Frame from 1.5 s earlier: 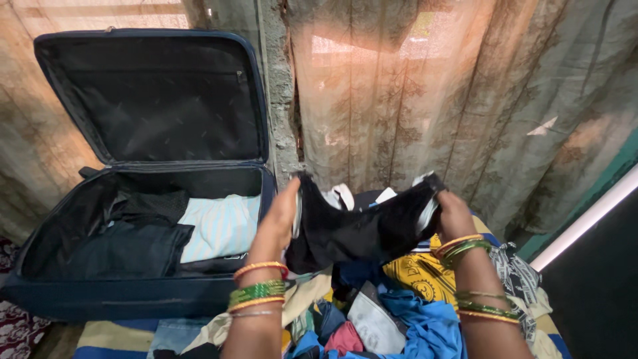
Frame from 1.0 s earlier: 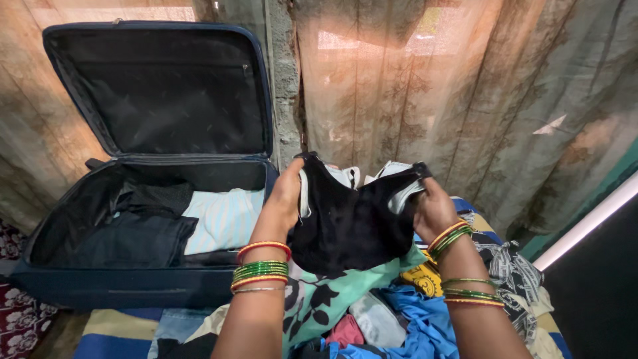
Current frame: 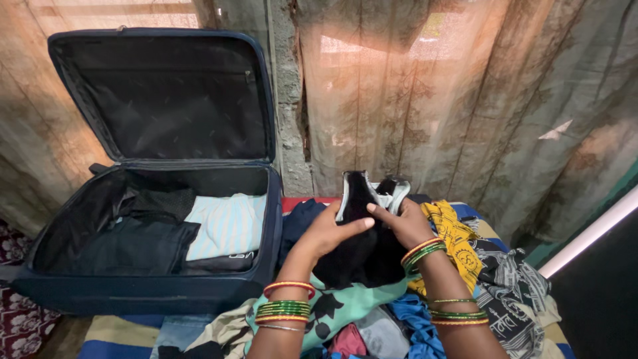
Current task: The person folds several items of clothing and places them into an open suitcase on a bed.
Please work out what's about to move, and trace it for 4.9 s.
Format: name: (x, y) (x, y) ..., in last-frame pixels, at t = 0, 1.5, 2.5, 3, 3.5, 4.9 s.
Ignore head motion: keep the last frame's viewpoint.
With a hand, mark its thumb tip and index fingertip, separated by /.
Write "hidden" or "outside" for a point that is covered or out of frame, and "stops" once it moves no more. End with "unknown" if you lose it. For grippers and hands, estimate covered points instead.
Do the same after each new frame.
black and mint green dress: (357, 255) (301, 240) (323, 252) (316, 251) (310, 251) (302, 244)
left hand: (366, 223)/(361, 208) (267, 194)/(282, 192) (316, 188)/(316, 172) (280, 171)/(308, 182) (305, 190)/(314, 190) (293, 195)/(317, 204)
right hand: (371, 208)/(373, 206) (356, 192)/(343, 190) (352, 195)/(333, 191) (339, 191)/(325, 185) (319, 189)/(324, 169) (300, 228)/(288, 193)

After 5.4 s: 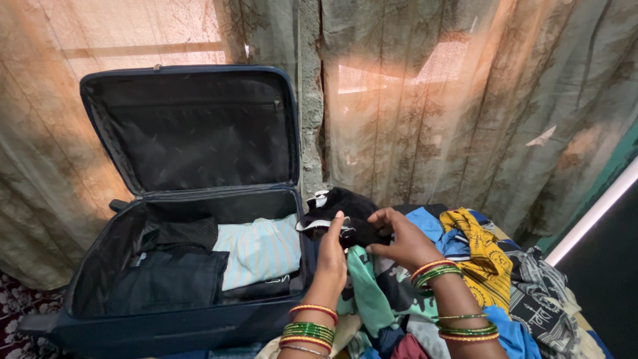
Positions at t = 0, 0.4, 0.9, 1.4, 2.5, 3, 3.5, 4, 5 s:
black and mint green dress: (365, 251) (364, 258) (370, 248) (375, 253) (369, 256) (380, 253) (387, 265) (393, 270) (415, 216)
left hand: (339, 214)/(352, 217) (359, 219)/(361, 220) (357, 239)/(343, 224) (362, 238)/(357, 241) (350, 228)/(348, 233) (352, 216)/(349, 222) (386, 231)/(367, 198) (390, 244)/(373, 219) (419, 215)/(416, 188)
right hand: (368, 250)/(372, 222) (360, 247)/(366, 227) (388, 211)/(389, 207) (381, 206)/(383, 202) (380, 223)/(393, 200) (387, 225)/(387, 220) (387, 236)/(382, 212) (398, 238)/(396, 209) (437, 216)/(403, 241)

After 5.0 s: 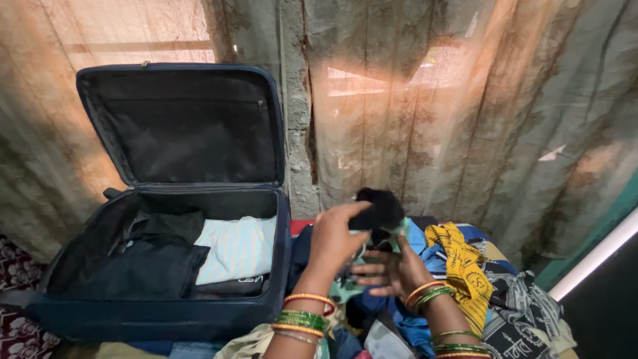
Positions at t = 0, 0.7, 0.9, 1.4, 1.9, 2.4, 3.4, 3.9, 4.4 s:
black and mint green dress: (373, 231) (397, 253) (388, 250) (363, 259) (320, 253) (240, 231) (243, 274) (231, 278) (242, 284)
left hand: (368, 232)/(367, 203) (382, 292)/(395, 265) (349, 251)/(347, 244) (315, 234)/(339, 238) (304, 257)/(287, 232) (233, 237)/(221, 212) (228, 277)/(222, 263) (232, 262)/(223, 240) (236, 262)/(234, 253)
right hand: (401, 232)/(366, 256) (396, 248)/(385, 253) (399, 251)/(389, 252) (386, 263)/(376, 266) (344, 266)/(369, 219) (263, 248)/(287, 200) (263, 278)/(281, 252) (244, 279)/(258, 245) (255, 276)/(270, 254)

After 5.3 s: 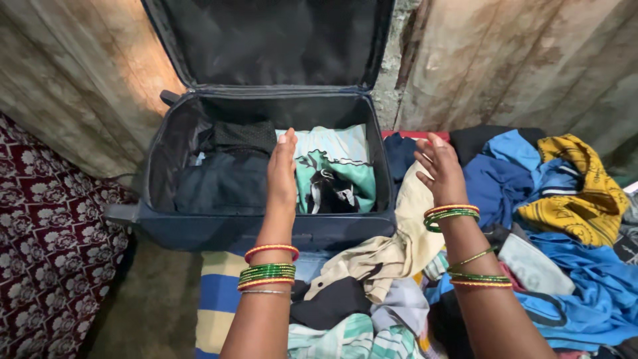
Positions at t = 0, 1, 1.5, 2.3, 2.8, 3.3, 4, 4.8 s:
cream buttoned shirt: (399, 239) (399, 239) (399, 239) (422, 211) (415, 213) (433, 213) (476, 210) (550, 203)
left hand: (280, 139)/(291, 129) (429, 132)/(422, 122) (466, 132)/(460, 128) (427, 172)/(415, 175) (427, 200)/(419, 203) (435, 189)/(435, 192) (486, 174)/(496, 162) (537, 190)/(536, 156)
right hand: (440, 144)/(431, 136) (587, 142)/(559, 134) (564, 141)/(541, 140) (448, 172)/(440, 169) (436, 190)/(429, 183) (454, 192)/(447, 194) (546, 162)/(526, 172) outside/(623, 133)

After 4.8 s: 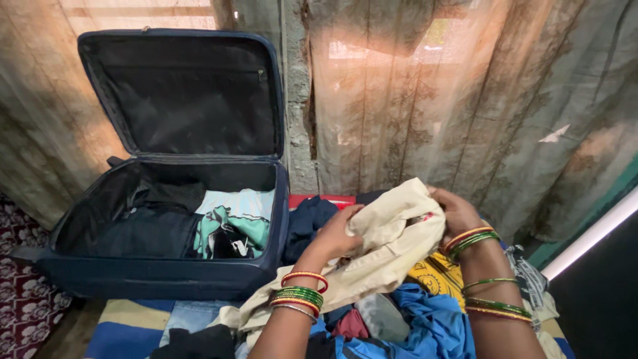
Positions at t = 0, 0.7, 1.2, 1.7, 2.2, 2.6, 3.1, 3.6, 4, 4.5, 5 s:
cream buttoned shirt: (374, 249) (367, 244) (377, 232) (384, 226) (388, 257) (390, 265) (389, 257) (390, 243) (391, 245) (406, 234) (381, 250)
left hand: (359, 237)/(360, 209) (373, 157)/(382, 152) (376, 183)/(369, 159) (344, 166)/(350, 173) (325, 201)/(317, 204) (328, 208)/(327, 216) (327, 178)/(325, 196) (327, 148)/(322, 162) (330, 163)/(333, 177) (354, 224)/(359, 224) (327, 195)/(327, 190)
right hand: (427, 194)/(413, 191) (382, 242)/(379, 210) (419, 209)/(411, 214) (411, 210)/(418, 192) (443, 202)/(436, 213) (450, 202)/(442, 213) (437, 197)/(431, 207) (424, 195)/(417, 194) (425, 183)/(413, 196) (452, 169)/(425, 173) (415, 220)/(423, 217)

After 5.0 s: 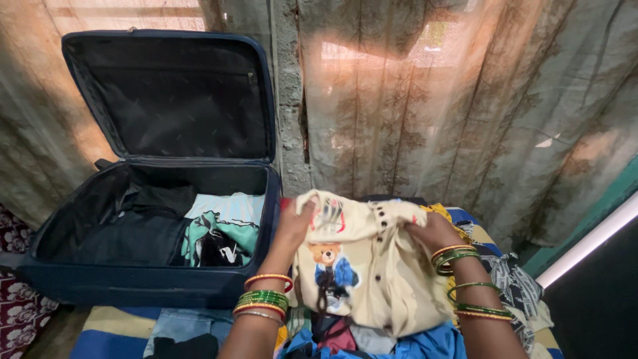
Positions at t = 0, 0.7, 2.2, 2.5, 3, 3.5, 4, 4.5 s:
cream buttoned shirt: (367, 259) (365, 243) (361, 263) (356, 257) (350, 254) (348, 252) (347, 240) (358, 240)
left hand: (314, 202)/(314, 197) (337, 219)/(345, 212) (307, 190)/(306, 190) (302, 182)/(302, 201) (298, 184)/(297, 180) (305, 178)/(301, 177) (292, 154)/(288, 152) (332, 161)/(325, 159)
right hand: (403, 228)/(413, 225) (379, 236)/(376, 217) (408, 196)/(406, 193) (416, 187)/(413, 178) (394, 194)/(396, 190) (392, 174)/(387, 180) (377, 161)/(379, 169) (351, 159)/(346, 164)

